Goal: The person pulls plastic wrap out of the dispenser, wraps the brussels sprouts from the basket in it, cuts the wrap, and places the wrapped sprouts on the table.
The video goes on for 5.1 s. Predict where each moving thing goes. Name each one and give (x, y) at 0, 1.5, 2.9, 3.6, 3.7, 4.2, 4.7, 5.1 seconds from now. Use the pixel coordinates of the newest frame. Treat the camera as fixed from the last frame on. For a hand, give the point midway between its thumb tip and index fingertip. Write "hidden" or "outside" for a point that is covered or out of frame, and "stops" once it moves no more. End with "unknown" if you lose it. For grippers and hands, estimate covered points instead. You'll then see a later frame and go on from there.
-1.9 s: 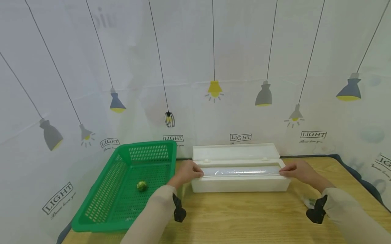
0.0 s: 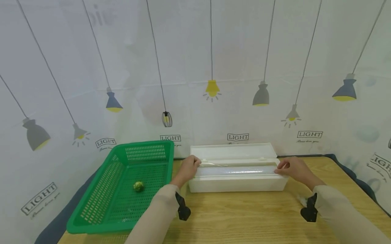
right hand: (273, 169) (258, 168) (263, 162) (264, 162) (264, 161) (267, 161) (267, 158) (270, 154)

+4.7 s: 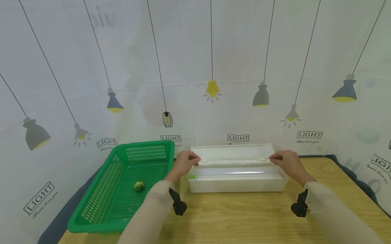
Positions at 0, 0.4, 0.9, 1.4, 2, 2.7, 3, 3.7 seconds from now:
clear plastic wrap sheet: (235, 165) (236, 162) (237, 158) (238, 154) (239, 149) (239, 144) (240, 141) (240, 137)
left hand: (200, 158) (199, 154) (198, 147) (196, 139) (195, 131) (192, 122) (191, 118) (190, 111)
right hand: (267, 158) (270, 154) (274, 148) (278, 139) (282, 129) (287, 117) (289, 113) (293, 105)

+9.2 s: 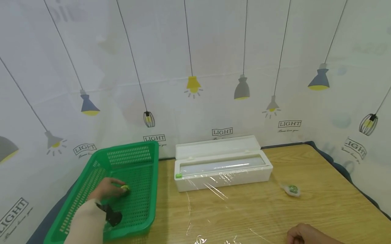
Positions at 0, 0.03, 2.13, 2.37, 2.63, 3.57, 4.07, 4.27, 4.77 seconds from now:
brussels sprout: (125, 189) (125, 189) (213, 196) (228, 215) (235, 225) (235, 231) stops
left hand: (129, 185) (129, 185) (215, 193) (230, 209) (236, 220) (234, 225) (214, 236) unknown

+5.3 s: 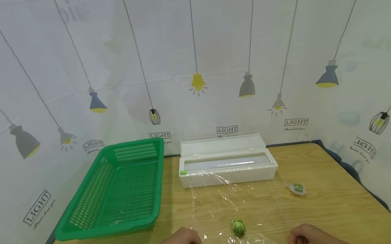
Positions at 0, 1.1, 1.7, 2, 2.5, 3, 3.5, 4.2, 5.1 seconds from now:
brussels sprout: (238, 228) (238, 228) (238, 228) (238, 228) (238, 228) (238, 228) (239, 228) (239, 226) (240, 219)
clear plastic wrap sheet: (236, 208) (235, 202) (233, 202) (233, 202) (234, 202) (233, 202) (233, 201) (233, 200) (233, 196)
left hand: (200, 243) (198, 216) (197, 217) (196, 217) (192, 217) (216, 221) (235, 226) (235, 221) (239, 214)
right hand: (289, 243) (273, 210) (267, 212) (272, 211) (276, 210) (258, 223) (241, 224) (239, 220) (240, 214)

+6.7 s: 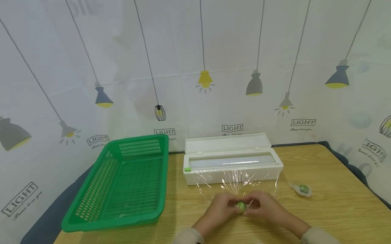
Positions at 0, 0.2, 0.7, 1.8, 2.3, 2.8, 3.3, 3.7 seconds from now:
brussels sprout: (241, 207) (240, 205) (238, 200) (233, 194) (232, 192) (231, 189) (230, 186) (230, 185)
clear plastic wrap sheet: (236, 187) (236, 185) (235, 184) (235, 181) (234, 179) (234, 178) stops
left hand: (242, 200) (238, 198) (235, 198) (231, 190) (230, 189) (227, 186) (226, 184) (224, 182)
right hand: (241, 202) (240, 200) (237, 195) (234, 189) (233, 187) (232, 185) (231, 182) (230, 182)

